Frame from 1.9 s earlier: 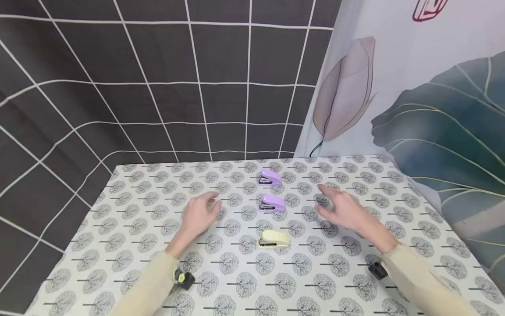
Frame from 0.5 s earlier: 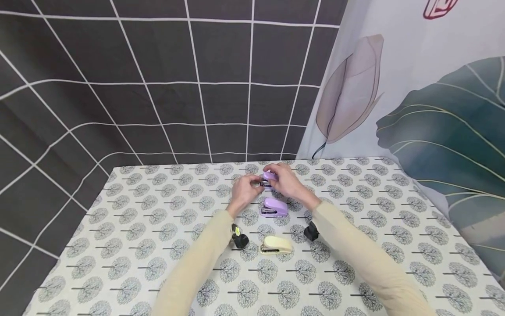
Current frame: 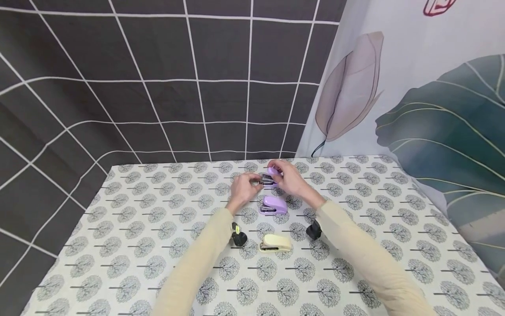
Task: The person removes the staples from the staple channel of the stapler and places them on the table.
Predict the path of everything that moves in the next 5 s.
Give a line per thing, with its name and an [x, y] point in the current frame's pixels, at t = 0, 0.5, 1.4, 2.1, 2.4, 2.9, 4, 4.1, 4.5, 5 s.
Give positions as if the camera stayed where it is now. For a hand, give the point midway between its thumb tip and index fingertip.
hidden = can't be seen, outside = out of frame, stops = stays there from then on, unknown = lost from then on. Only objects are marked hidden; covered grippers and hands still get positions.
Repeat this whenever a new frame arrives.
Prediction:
purple stapler: [270, 180] [274, 181] [279, 181] [282, 180] [278, 182] [268, 185] stops
right hand: [274, 173] [286, 172] [297, 174] [302, 174] [292, 171] [275, 183] [271, 184] stops

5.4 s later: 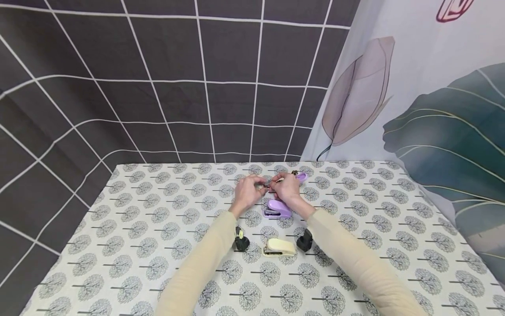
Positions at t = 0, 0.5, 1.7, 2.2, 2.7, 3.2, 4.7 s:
purple stapler: [274, 185] [274, 185] [284, 185] stops
strip of staples: hidden hidden [289, 170] [307, 168] [314, 173] [313, 182] [313, 188]
right hand: [274, 184] [274, 184] [298, 169] [316, 169] [324, 173] [323, 182] [321, 187]

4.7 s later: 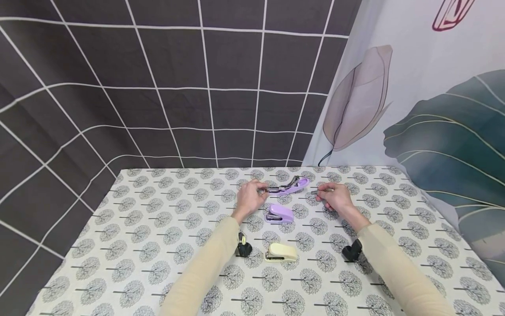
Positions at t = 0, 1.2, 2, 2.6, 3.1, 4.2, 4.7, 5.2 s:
purple stapler: [280, 214] [280, 214] [277, 213] [279, 213] [281, 214] [287, 214] [290, 215] [292, 215]
left hand: [272, 192] [266, 208] [273, 219] stops
right hand: [323, 192] [302, 206] [279, 211] [285, 209] [292, 208] [303, 210] [310, 212] [313, 213]

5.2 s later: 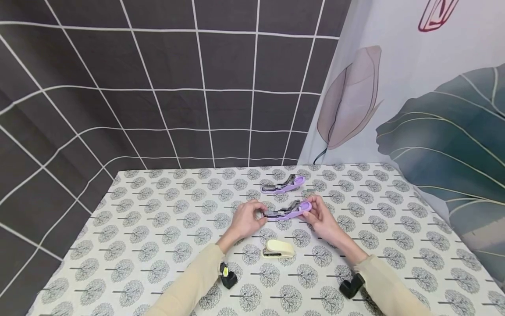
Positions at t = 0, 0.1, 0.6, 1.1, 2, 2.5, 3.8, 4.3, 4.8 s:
purple stapler: [288, 212] [288, 212] [288, 213] [276, 215] [276, 214] [274, 214] [273, 215] [275, 215] [281, 215]
strip of staples: hidden hidden hidden hidden hidden hidden [273, 208] [278, 206] [285, 202]
right hand: [309, 210] [308, 210] [315, 204] [282, 217] [276, 219] [275, 216] [280, 210] [286, 208] [294, 205]

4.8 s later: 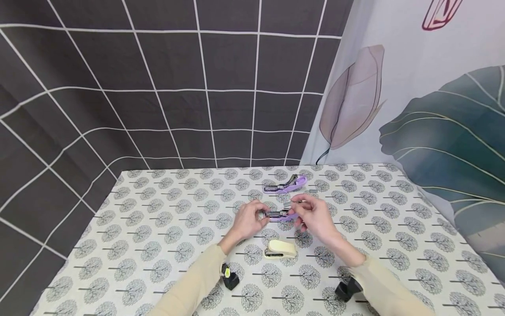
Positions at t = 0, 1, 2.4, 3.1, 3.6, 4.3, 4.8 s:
strip of staples: [287, 203] [311, 201] [323, 209] [321, 216] stops
right hand: [296, 206] [321, 200] [333, 213] [330, 216] [330, 217] [331, 217] [334, 214]

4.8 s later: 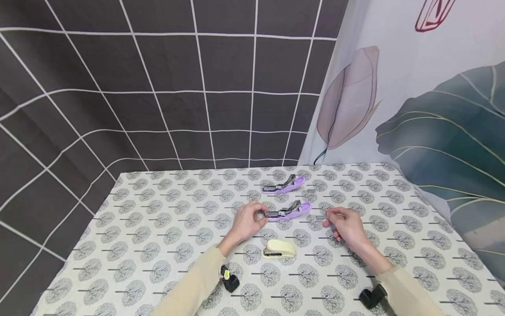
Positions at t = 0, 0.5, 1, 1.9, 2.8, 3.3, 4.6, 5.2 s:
cream stapler: [279, 249] [279, 249] [278, 248] [276, 247] [281, 247] [285, 248] [292, 249] [285, 248]
left hand: [272, 217] [268, 213] [269, 248] [274, 255] stops
right hand: [332, 213] [329, 219] [291, 246] [276, 249] [293, 246] [302, 246] [324, 234] [281, 256]

